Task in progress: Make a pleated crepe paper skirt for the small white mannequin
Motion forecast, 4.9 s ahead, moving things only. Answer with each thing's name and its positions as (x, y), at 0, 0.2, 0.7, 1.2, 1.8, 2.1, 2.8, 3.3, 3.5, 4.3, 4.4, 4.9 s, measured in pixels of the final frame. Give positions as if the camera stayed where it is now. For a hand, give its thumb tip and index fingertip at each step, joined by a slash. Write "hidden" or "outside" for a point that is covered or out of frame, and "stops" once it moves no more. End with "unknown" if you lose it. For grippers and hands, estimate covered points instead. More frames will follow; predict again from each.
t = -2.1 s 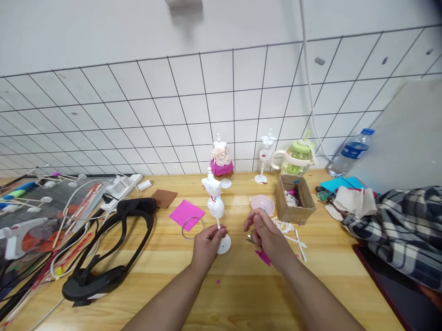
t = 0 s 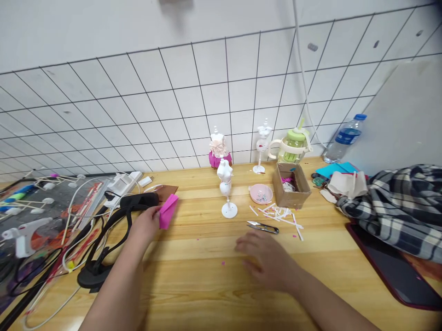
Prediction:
pink crepe paper sheet: (168, 211) (181, 218) (177, 193) (171, 188) (154, 191) (159, 223) (165, 224) (183, 225) (183, 226) (184, 232) (193, 234) (210, 237)
thin metal ring: (157, 195) hidden hidden hidden (164, 186) (166, 214) (174, 212) (181, 217) (181, 218) (184, 221) (190, 222) (192, 225)
black thread snips: (263, 227) (263, 227) (266, 225) (269, 223) (235, 265) (293, 234) (278, 225) (268, 230) (223, 246) (261, 239) (249, 240) (270, 222)
left hand: (160, 213)/(162, 210) (175, 217)/(178, 216) (172, 200)/(171, 192) (169, 192)/(166, 192) (168, 194)/(160, 192) (169, 216)/(165, 215) (178, 223)/(175, 221) (183, 231)/(184, 226) unknown
right hand: (245, 264)/(235, 256) (240, 295)/(227, 287) (278, 246)/(268, 228) (274, 243)/(265, 226) (233, 254)/(227, 258) (282, 230)/(273, 224) (279, 219)/(271, 218) (259, 221)/(253, 222) (228, 240)/(220, 236) (269, 236)/(258, 224) (262, 234)/(252, 223) (268, 223)/(262, 227)

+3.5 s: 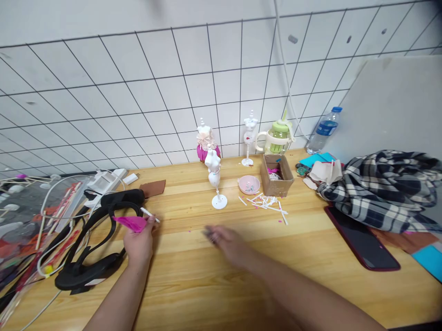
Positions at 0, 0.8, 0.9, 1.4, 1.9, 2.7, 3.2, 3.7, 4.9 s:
pink crepe paper sheet: (171, 220) (172, 226) (182, 227) (198, 225) (221, 227) (233, 231) (243, 231) (226, 228) (186, 216)
thin metal ring: (170, 212) (173, 216) (179, 216) (180, 218) (180, 218) (180, 218) (180, 218) (180, 218) hidden
black thread snips: (211, 235) (249, 227) (237, 229) (256, 210) (260, 217) hidden hidden hidden (257, 221)
right hand: (217, 229)/(210, 226) (256, 223)/(246, 213) (250, 222)/(240, 213) (255, 211)/(250, 216) (231, 220)/(222, 218) (250, 227)/(241, 226) (261, 211)/(252, 208) (253, 202)/(248, 203) (264, 226)/(261, 227)

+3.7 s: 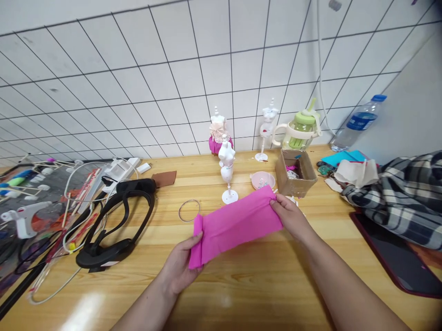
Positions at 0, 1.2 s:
pink crepe paper sheet: (236, 225) (195, 210)
left hand: (208, 234)/(213, 230) (202, 215)/(203, 208)
right hand: (268, 201)/(262, 201) (277, 227)/(274, 228)

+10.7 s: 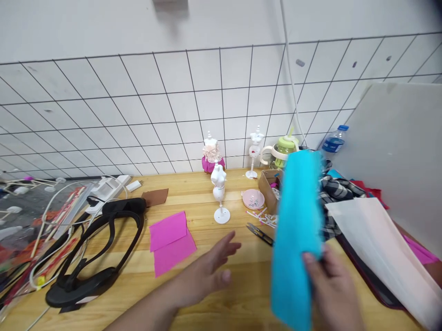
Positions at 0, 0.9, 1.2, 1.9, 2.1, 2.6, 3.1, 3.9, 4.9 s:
pink crepe paper sheet: (171, 242) (171, 242) (173, 235) (164, 226) stops
black thread snips: (261, 234) (261, 234) (261, 234) (261, 234) (261, 234) (261, 234) (267, 239) (278, 247) (227, 263)
blue crepe paper sheet: (298, 237) (207, 275) (203, 276) (207, 268) (208, 282) (209, 267) (208, 303) (205, 266) (200, 266)
left hand: (233, 275)/(238, 236) (205, 297)/(208, 257) (181, 251)/(183, 233) (211, 302)/(214, 258) (199, 282)/(202, 272) (205, 279)/(206, 257) (203, 298)/(203, 287) (212, 296)/(212, 283) outside
right hand: (306, 257)/(304, 248) (289, 257)/(283, 244) (243, 308)/(229, 272) (246, 258)/(237, 257) (249, 276)/(241, 241) (252, 274)/(235, 249) (250, 246)/(248, 235) (277, 258)/(275, 253) (233, 261)/(231, 263)

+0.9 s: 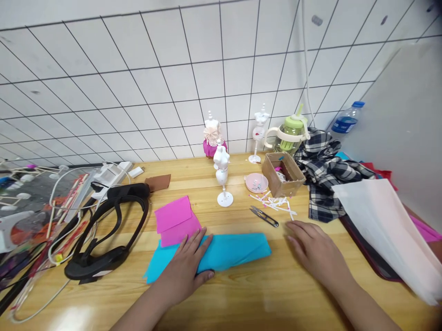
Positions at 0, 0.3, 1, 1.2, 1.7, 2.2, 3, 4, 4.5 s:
pink crepe paper sheet: (177, 221) (176, 218) (167, 210) stops
black thread snips: (264, 216) (264, 216) (264, 216) (264, 216) (264, 216) (270, 220) (280, 227) (230, 243) (237, 243)
blue crepe paper sheet: (211, 253) (207, 254) (210, 247) (212, 259) (213, 246) (212, 277) (209, 246) (204, 246) (205, 242)
left hand: (210, 272)/(212, 238) (185, 233)/(186, 216) (215, 276)/(217, 238) (203, 259)/(206, 250) (209, 256)/(209, 237) (208, 273)/(207, 263) (217, 271)/(215, 260) outside (207, 240)/(219, 235)
right hand: (290, 237)/(285, 225) (245, 281)/(232, 251) (249, 237)/(240, 237) (251, 254)/(243, 223) (254, 252)/(238, 230) (252, 227)/(251, 217) (278, 237)/(276, 233) (236, 241)/(233, 243) (238, 235)/(232, 236)

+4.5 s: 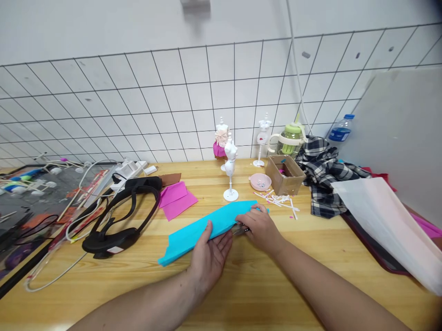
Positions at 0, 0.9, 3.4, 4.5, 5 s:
black thread snips: (241, 229) (244, 238) (228, 240) stops
blue crepe paper sheet: (211, 229) (201, 231) (203, 226) (205, 229) (206, 227)
left hand: (213, 222)/(224, 221) (206, 225)/(214, 215) (216, 225)/(215, 226) (220, 231)/(220, 236) (223, 227)/(225, 243)
right hand: (243, 221)/(237, 223) (236, 214)/(244, 230) (224, 227)/(224, 247) stops

